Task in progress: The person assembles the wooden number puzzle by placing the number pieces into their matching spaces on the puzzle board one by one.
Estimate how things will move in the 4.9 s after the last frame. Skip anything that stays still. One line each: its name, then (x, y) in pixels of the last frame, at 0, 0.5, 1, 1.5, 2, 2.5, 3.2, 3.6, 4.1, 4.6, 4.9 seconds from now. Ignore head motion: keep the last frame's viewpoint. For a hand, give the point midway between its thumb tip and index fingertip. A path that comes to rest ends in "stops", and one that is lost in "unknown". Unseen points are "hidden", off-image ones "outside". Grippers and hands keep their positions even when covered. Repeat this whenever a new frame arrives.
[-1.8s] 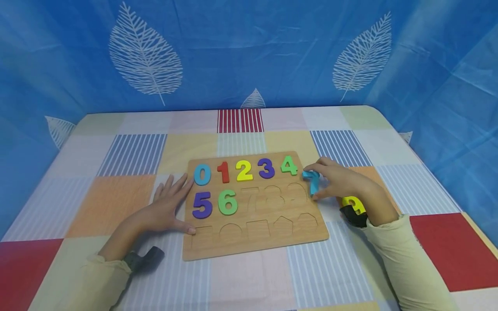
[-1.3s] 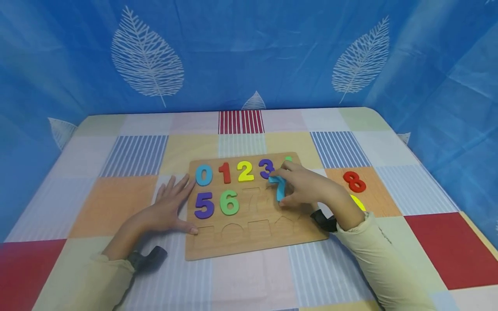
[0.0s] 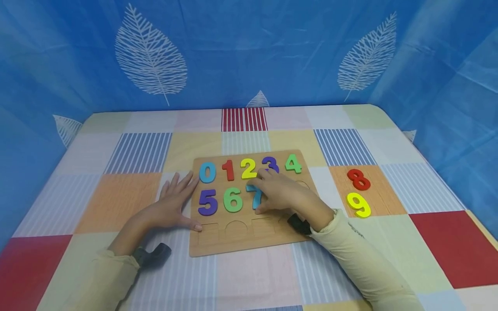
red number 8 piece: (359, 180) (359, 180) (358, 180) (358, 180) (356, 180) (353, 179) (347, 184) (346, 184) (342, 184) (335, 187) (334, 187)
right hand: (252, 199) (268, 193) (328, 182) (361, 183) (357, 183) (355, 181) (346, 182) (341, 182) (341, 184) (333, 186) (332, 187)

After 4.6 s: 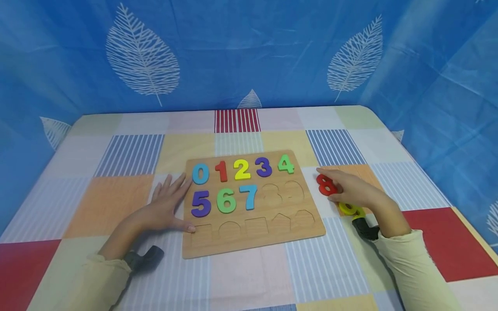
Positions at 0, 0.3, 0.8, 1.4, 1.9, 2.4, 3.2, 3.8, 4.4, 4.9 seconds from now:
red number 8 piece: (327, 185) (325, 186) (309, 187) (279, 191) (273, 194) stops
yellow number 9 piece: (351, 208) (351, 208) (351, 208) (351, 208) (351, 208) (351, 208) (344, 207) (353, 213) (328, 197) (300, 182)
right hand: (325, 185) (324, 186) (308, 188) (278, 192) (272, 193) (273, 195) (331, 201) (352, 216) (322, 199) (296, 184)

